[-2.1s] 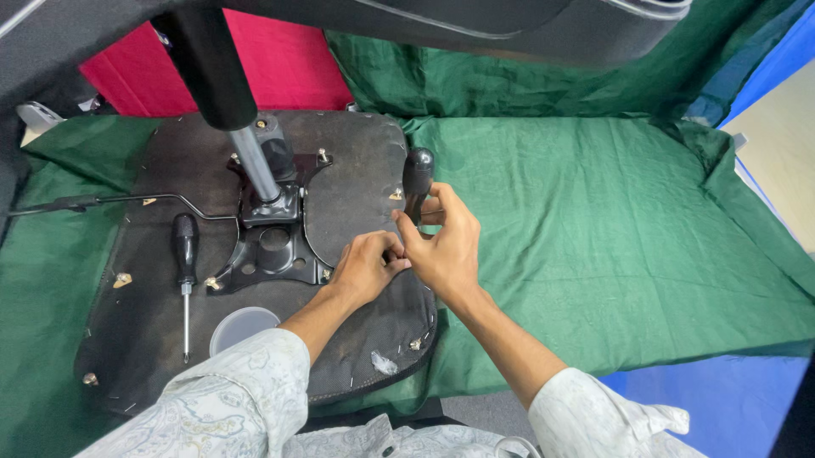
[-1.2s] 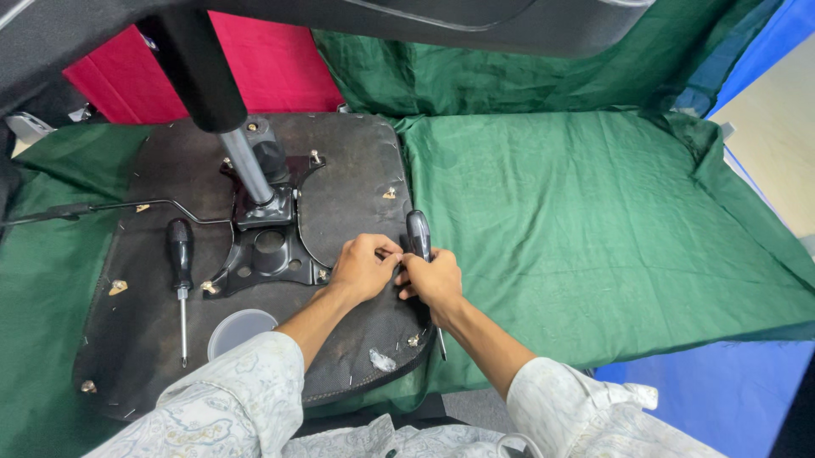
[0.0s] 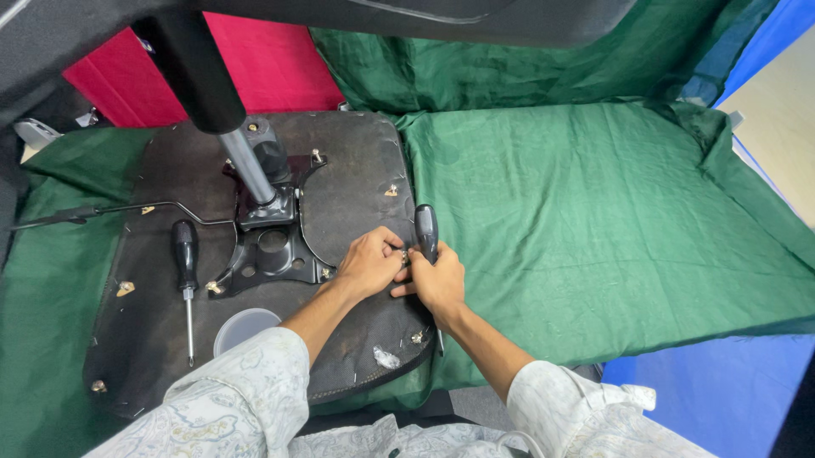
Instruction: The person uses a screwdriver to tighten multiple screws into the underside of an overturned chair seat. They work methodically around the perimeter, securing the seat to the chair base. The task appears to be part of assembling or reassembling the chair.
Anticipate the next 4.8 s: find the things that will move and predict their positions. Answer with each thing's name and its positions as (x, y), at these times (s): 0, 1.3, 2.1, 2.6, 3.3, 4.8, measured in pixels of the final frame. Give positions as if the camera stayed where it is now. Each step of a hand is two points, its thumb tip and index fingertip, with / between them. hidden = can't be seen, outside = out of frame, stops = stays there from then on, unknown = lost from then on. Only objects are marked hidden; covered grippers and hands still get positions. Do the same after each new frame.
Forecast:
black-handled screwdriver: (428, 239) (424, 239) (423, 241) (434, 213) (421, 193) (418, 174)
right hand: (414, 251)/(411, 252) (411, 252)/(404, 253) (413, 253)/(405, 256) (420, 228)/(418, 237) (400, 204)/(409, 198) (398, 190)/(411, 185)

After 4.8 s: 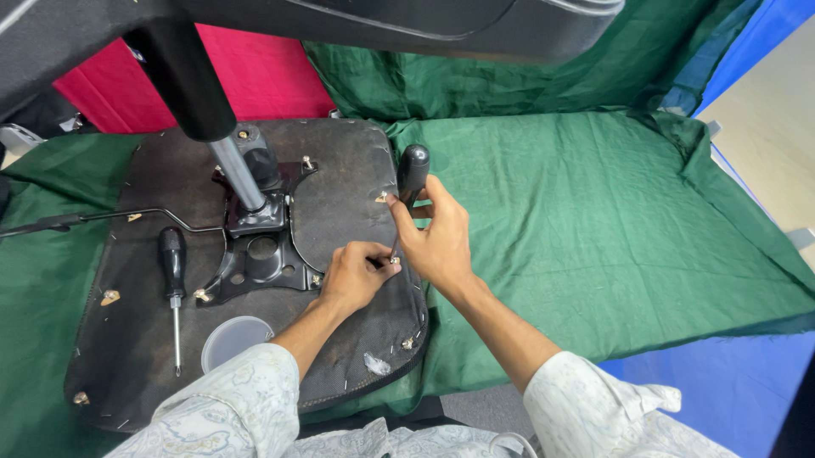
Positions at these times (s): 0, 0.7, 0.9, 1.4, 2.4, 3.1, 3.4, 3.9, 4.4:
black-handled screwdriver: (410, 182) (404, 188) (399, 195) (426, 194) (426, 188) (417, 238) (415, 238) (416, 238) (438, 226)
left hand: (398, 268)/(392, 253) (399, 261)/(396, 250) (397, 264)/(394, 259) (396, 263)/(391, 254) (397, 268)/(397, 254) (391, 264)/(393, 255) (395, 261)/(396, 252) (397, 262)/(393, 259) (370, 267)/(369, 250)
right hand: (390, 197)/(403, 192) (386, 208)/(401, 196) (385, 212)/(404, 192) (398, 211)/(404, 205) (409, 209)/(417, 212) (400, 255)/(406, 260) (404, 255)/(404, 261) (407, 255)/(404, 257) (417, 232)/(419, 241)

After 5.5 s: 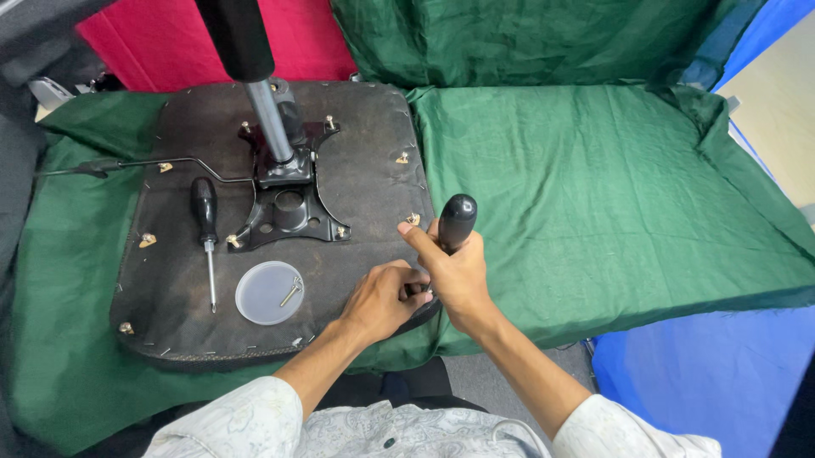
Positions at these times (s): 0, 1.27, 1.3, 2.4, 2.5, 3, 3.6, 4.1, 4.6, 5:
black-handled screwdriver: (453, 229) (432, 231) (431, 231) (440, 236) (428, 240) (424, 247) (479, 227) (445, 278) stops
left hand: (427, 299)/(425, 283) (420, 300)/(420, 288) (420, 300)/(420, 287) (421, 301)/(414, 285) (411, 298)/(411, 275) (411, 299)/(415, 283) (429, 302)/(418, 290) (422, 304)/(420, 293) (422, 303)/(420, 295) (425, 306)/(413, 298)
right hand: (404, 227)/(439, 255) (406, 239)/(423, 230) (406, 240)/(424, 229) (422, 259)/(419, 252) (418, 266)/(417, 253) (419, 270)/(422, 256) (450, 243)/(455, 230) (432, 308)/(441, 313) (433, 299)/(430, 301) (433, 298)/(428, 298)

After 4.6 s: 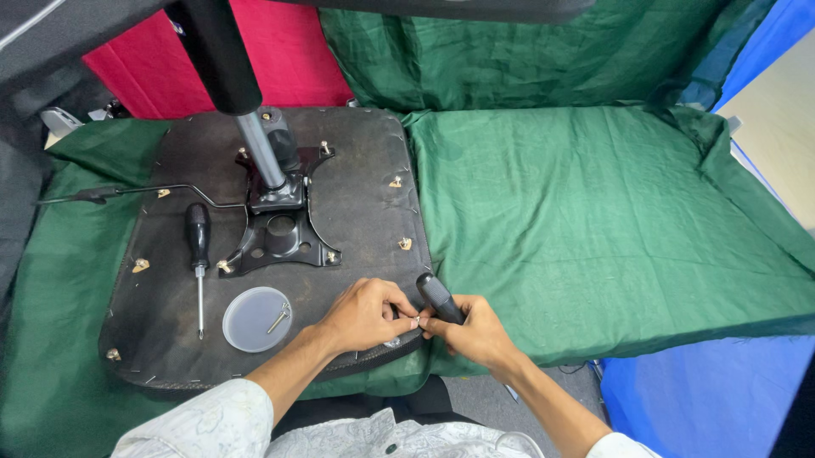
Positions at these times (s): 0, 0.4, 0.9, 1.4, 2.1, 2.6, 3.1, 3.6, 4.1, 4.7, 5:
black-handled screwdriver: (442, 303) (441, 300) (441, 301) (439, 300) (438, 248) (435, 251) (431, 256) (462, 235) (451, 257) (422, 257) (405, 251)
right hand: (424, 323)/(422, 324) (425, 321)/(420, 321) (428, 321)/(424, 323) (420, 318)/(418, 318) (416, 259)/(424, 272) (404, 251)/(415, 273) (400, 262)/(404, 274) (438, 247)/(439, 252) (416, 257)/(425, 277) (377, 262)/(416, 279) (388, 276)/(421, 272)

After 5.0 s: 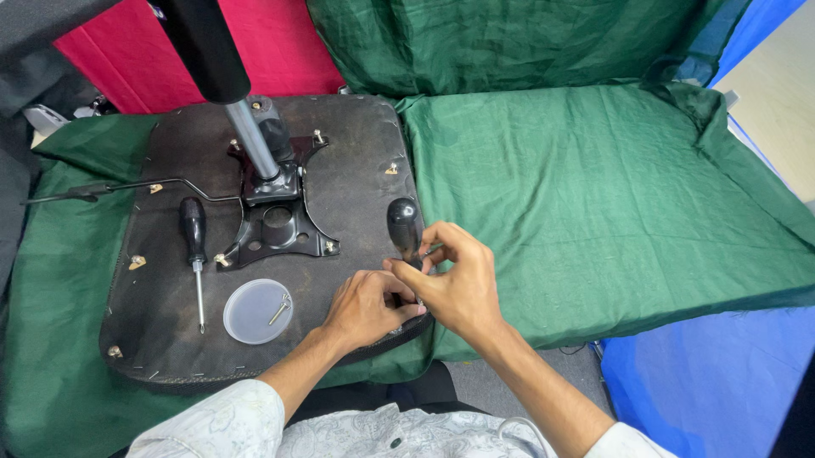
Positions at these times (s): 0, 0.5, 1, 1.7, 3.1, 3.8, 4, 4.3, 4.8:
black-handled screwdriver: (406, 235) (423, 238) (410, 248) (454, 234) (453, 283) stops
left hand: (421, 312)/(409, 305) (422, 311)/(407, 301) (419, 310)/(408, 289) (422, 315)/(412, 306) (415, 310)/(420, 298) (420, 314)/(406, 304) (417, 316)/(413, 305) stops
right hand: (389, 260)/(423, 256) (414, 267)/(412, 254) (399, 274)/(412, 263) (432, 252)/(430, 254) (422, 310)/(427, 310) (422, 299)/(421, 306) (426, 300)/(423, 307) stops

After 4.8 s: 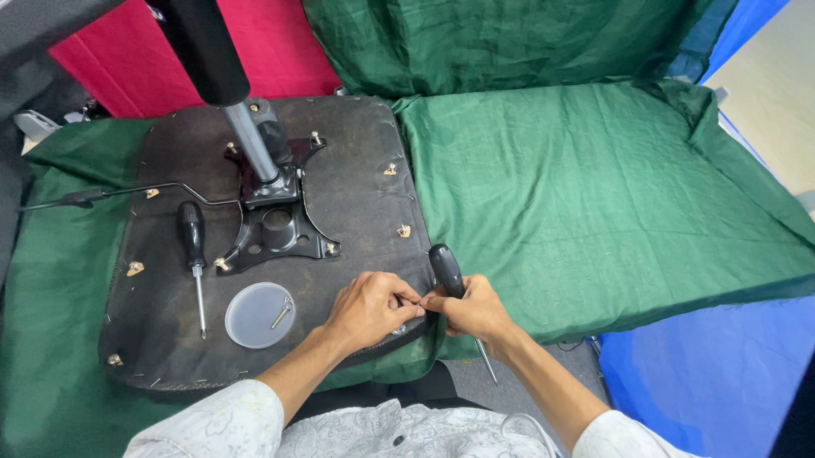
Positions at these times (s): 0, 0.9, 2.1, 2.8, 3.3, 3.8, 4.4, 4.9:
black-handled screwdriver: (448, 276) (466, 219) (437, 249) (439, 243) (444, 247) (451, 246) (440, 234) (439, 236)
right hand: (428, 300)/(425, 307) (440, 229)/(442, 234) (426, 276)/(414, 243) (421, 272)/(424, 247) (417, 278)/(428, 261) (432, 276)/(425, 262) (428, 271)/(428, 239) (419, 267)/(435, 251)

